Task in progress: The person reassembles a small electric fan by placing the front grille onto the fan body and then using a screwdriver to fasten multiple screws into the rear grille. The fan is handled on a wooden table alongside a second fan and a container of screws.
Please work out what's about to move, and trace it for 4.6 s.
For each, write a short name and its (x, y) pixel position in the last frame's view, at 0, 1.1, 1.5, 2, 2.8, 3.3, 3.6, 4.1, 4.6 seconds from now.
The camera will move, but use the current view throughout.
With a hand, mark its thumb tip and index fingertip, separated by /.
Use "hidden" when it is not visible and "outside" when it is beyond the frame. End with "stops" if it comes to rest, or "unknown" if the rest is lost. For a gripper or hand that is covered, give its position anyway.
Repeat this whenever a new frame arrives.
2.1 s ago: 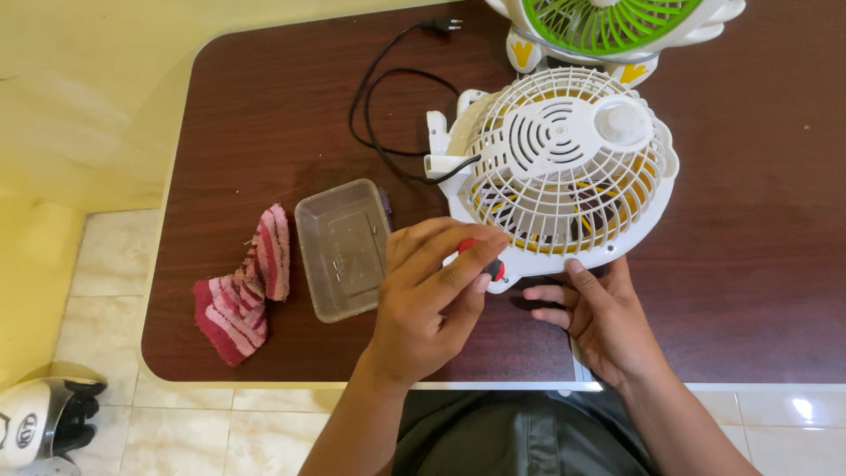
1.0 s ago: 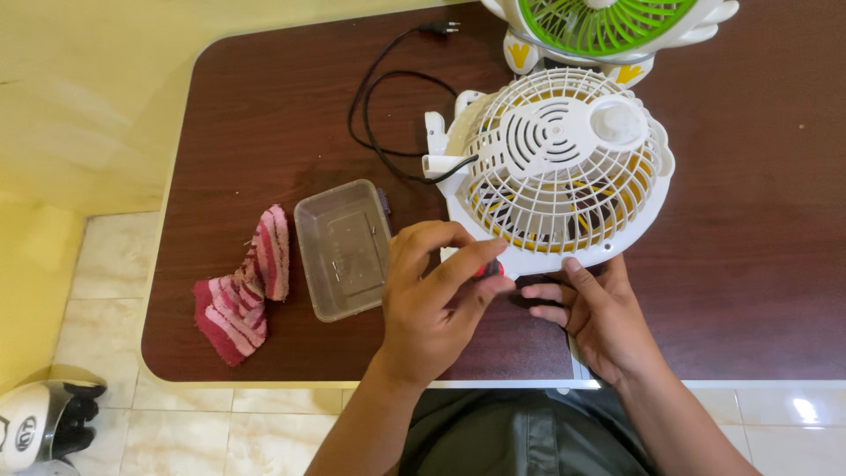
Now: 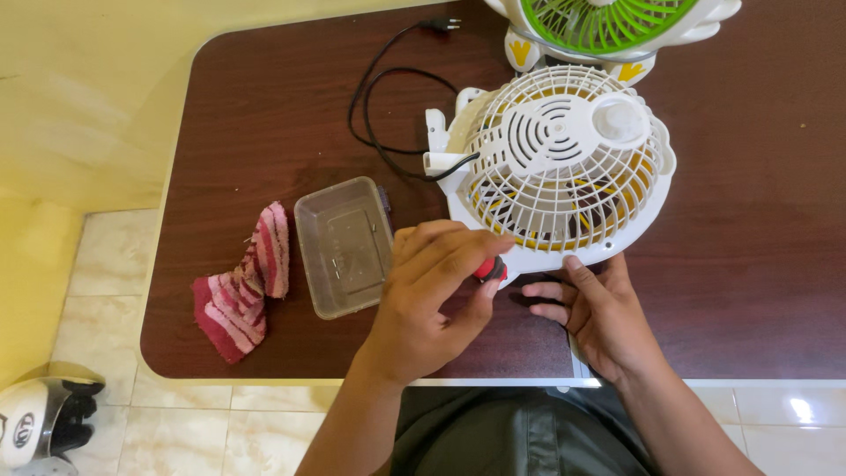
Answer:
red and black screwdriver: (490, 268) (268, 267) (235, 271) (233, 280) (256, 280) (269, 281) (270, 278) (279, 281) (281, 279)
small metal screw: hidden hidden hidden (277, 269) (330, 266) (380, 270) (381, 267) (375, 272) (381, 274)
left hand: (493, 283)/(504, 242) (236, 279)/(235, 255) (209, 275)/(212, 264) (229, 284)/(218, 268) (222, 292)/(230, 267) (238, 297)/(246, 267) (238, 296)/(245, 266) (258, 293)/(257, 268) (241, 290)/(255, 263)
right hand: (574, 261)/(576, 235) (556, 295)/(538, 312) (439, 317)/(441, 327) (389, 296)/(386, 294) (396, 295)/(398, 261) (403, 280)/(401, 267) (403, 280)/(401, 265) (393, 278)/(387, 269) (396, 279)/(392, 269)

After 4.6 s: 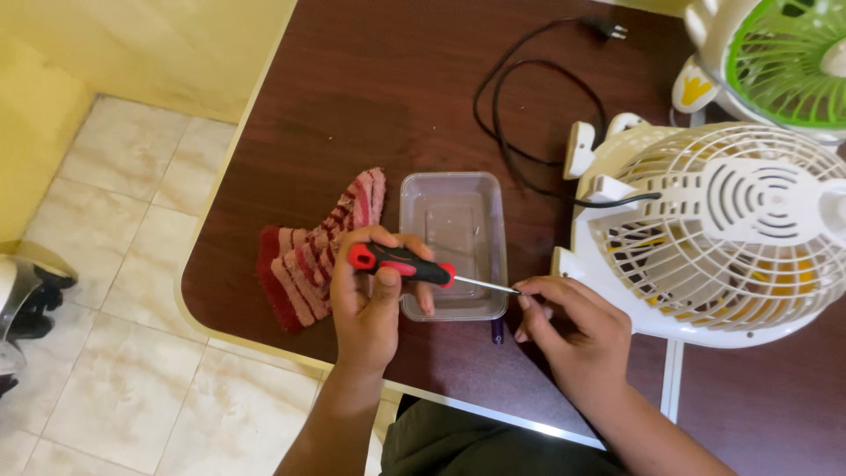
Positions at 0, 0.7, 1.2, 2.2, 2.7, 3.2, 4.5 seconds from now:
red and black screwdriver: (423, 270) (447, 263) (487, 261) (599, 315) (640, 323) (645, 329) (720, 345)
white fan with yellow grille: (714, 231) (714, 231) (701, 234) (693, 233) stops
small metal screw: (518, 292) (551, 271) (584, 286) (651, 338) (673, 334) hidden hidden
left hand: (386, 273)/(391, 242) (411, 270)/(411, 237) (466, 262)/(460, 232) (612, 342)/(592, 286) (668, 358)/(646, 292) (674, 368)/(655, 299) (699, 363)/(775, 311)
right hand: (523, 299)/(522, 287) (584, 339)/(587, 322) (603, 349)/(609, 327) (653, 360)/(659, 341) (645, 362)/(654, 345) (649, 361)/(658, 344) (654, 361)/(662, 347)

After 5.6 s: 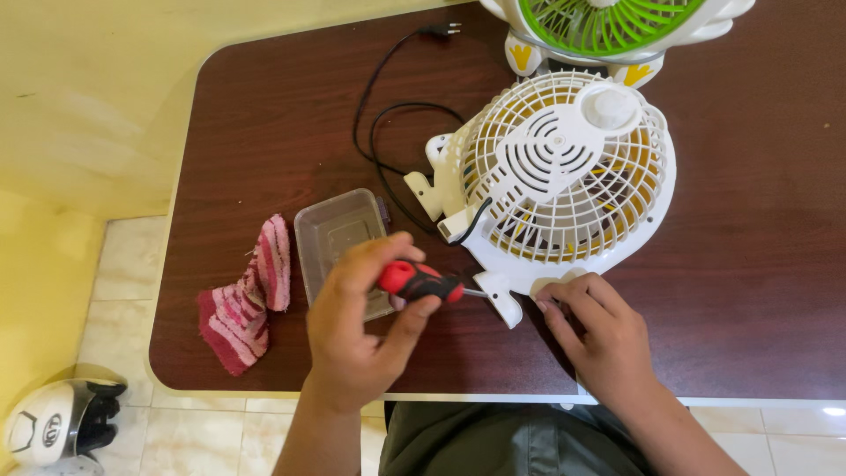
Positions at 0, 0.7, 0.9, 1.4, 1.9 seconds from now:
red and black screwdriver: (434, 284) (260, 281) (237, 286) (211, 298) (218, 291)
white fan with yellow grille: (559, 178) (568, 170) (577, 170) stops
left hand: (434, 297)/(399, 243) (219, 283)/(213, 265) (207, 286)/(198, 272) (211, 302)/(187, 282) (231, 293)/(204, 274)
right hand: (543, 309)/(545, 292) (544, 302)/(546, 288) (522, 305)/(524, 294) (368, 330)/(359, 312) (357, 320)/(343, 307)

